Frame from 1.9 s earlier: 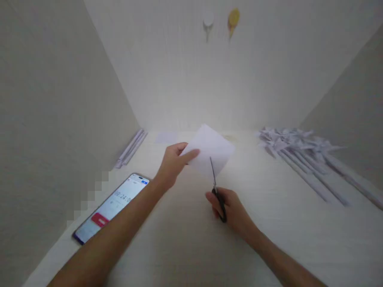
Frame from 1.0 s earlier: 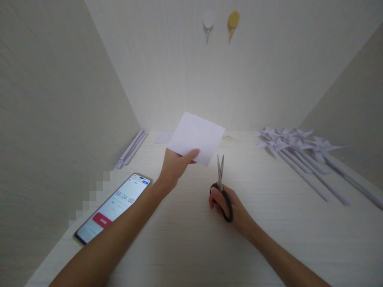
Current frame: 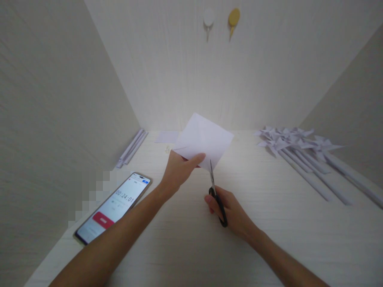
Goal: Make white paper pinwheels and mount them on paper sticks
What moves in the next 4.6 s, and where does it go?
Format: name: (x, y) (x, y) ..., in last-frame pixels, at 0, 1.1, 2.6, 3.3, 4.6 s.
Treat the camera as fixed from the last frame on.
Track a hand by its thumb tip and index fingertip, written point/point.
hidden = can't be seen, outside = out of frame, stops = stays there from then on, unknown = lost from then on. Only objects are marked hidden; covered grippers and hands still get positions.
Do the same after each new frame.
white paper square with diagonal cuts: (203, 141) (205, 141) (212, 152) (212, 151) (193, 169)
black-handled scissors: (215, 192) (214, 191) (218, 191) (218, 191) (221, 179)
left hand: (206, 153)/(202, 151) (207, 153)/(203, 150) (213, 165)/(211, 161) (213, 165)/(210, 161) (201, 182)/(201, 181)
right hand: (204, 195)/(212, 206) (204, 194)/(215, 209) (207, 192)/(214, 208) (206, 191)/(215, 207) (201, 185)/(210, 188)

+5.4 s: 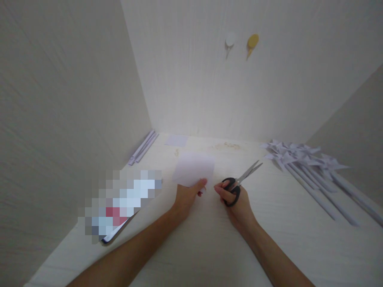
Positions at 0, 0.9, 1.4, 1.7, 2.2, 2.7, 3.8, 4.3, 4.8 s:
white paper square with diagonal cuts: (194, 170) (200, 171) (201, 171) (201, 172) (189, 166) (183, 164) stops
black-handled scissors: (237, 183) (233, 185) (233, 185) (233, 185) (227, 192) (218, 206) stops
left hand: (207, 178)/(202, 184) (209, 183)/(205, 186) (210, 184)/(206, 189) (211, 184)/(206, 190) (201, 174)/(201, 178) (196, 170)/(197, 174) (198, 172)/(199, 176) stops
right hand: (216, 186)/(223, 187) (210, 194)/(219, 191) (211, 189)/(219, 190) (211, 190)/(220, 190) (220, 189)/(221, 213) (206, 207)/(224, 233) (206, 207)/(223, 233) (206, 207)/(224, 232) (206, 207)/(223, 229)

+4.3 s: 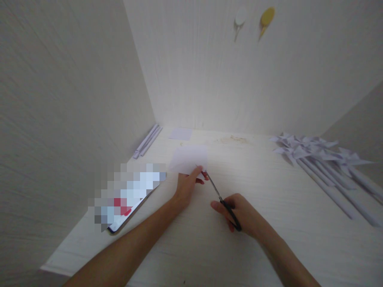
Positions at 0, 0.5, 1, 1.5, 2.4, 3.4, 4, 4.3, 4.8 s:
white paper square with diagonal cuts: (189, 159) (189, 159) (188, 159) (190, 158) (190, 159) (209, 166) (208, 165) (209, 165) (213, 167)
black-handled scissors: (222, 202) (222, 202) (222, 201) (223, 201) (223, 200) (243, 181) stops
left hand: (202, 166)/(203, 170) (202, 166)/(203, 170) (202, 165)/(203, 170) (202, 166)/(203, 170) (203, 167)/(203, 169) (217, 179)/(216, 184) (217, 180)/(216, 188) (217, 181)/(216, 188) (219, 184)/(219, 186)
right hand: (210, 202)/(229, 227) (210, 201)/(228, 224) (210, 202)/(229, 227) (211, 202)/(230, 227) (212, 202)/(233, 227) (225, 181)/(224, 188) (221, 187)/(227, 188) stops

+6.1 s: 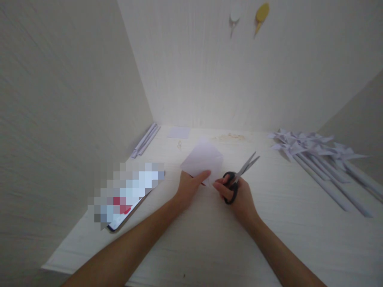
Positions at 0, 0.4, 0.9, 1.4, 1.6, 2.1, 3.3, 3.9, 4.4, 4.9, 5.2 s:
white paper square with diagonal cuts: (203, 160) (204, 160) (206, 160) (207, 160) (207, 161) (208, 161) (209, 161) (205, 164) (185, 156) stops
black-handled scissors: (237, 177) (237, 180) (239, 179) (241, 177) (239, 178) (239, 177) (238, 175) (240, 176) (220, 190) (217, 194) (216, 194)
left hand: (210, 170)/(208, 167) (213, 174)/(209, 176) (214, 174)/(208, 179) (216, 176)/(211, 178) (216, 176)/(211, 177) (216, 176)/(211, 178) (216, 177)/(211, 181) (215, 176)/(212, 179) (197, 162)/(197, 162) stops
right hand: (214, 183)/(224, 184) (212, 187)/(223, 184) (214, 185)/(225, 183) (216, 182)/(226, 182) (215, 182)/(226, 181) (215, 182)/(225, 181) (214, 180)/(225, 182) (216, 179)/(226, 181) (209, 192)/(223, 214) (206, 197)/(224, 220) (205, 198)/(223, 220)

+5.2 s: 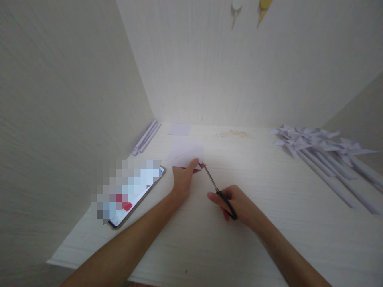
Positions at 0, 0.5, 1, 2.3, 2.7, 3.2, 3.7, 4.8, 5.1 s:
white paper square with diagonal cuts: (186, 154) (185, 154) (183, 152) (214, 157) (214, 166) (201, 157) (205, 158) (184, 153) (184, 153)
black-handled scissors: (218, 191) (218, 191) (218, 190) (253, 169) (265, 170) (239, 173) (240, 174) (220, 187) (219, 190)
left hand: (199, 158)/(199, 160) (198, 158)/(199, 161) (196, 156)/(196, 159) (210, 165)/(213, 164) (219, 178)/(217, 167) (212, 167)/(208, 165) (216, 170)/(212, 170) (197, 157)/(200, 160) (197, 157)/(199, 161)
right hand: (206, 195)/(225, 217) (206, 193)/(225, 216) (207, 194)/(224, 214) (231, 171)/(240, 173) (238, 166)/(246, 170) (215, 181)/(225, 179) (217, 178)/(225, 178) (211, 191)/(227, 214) (208, 192)/(225, 215)

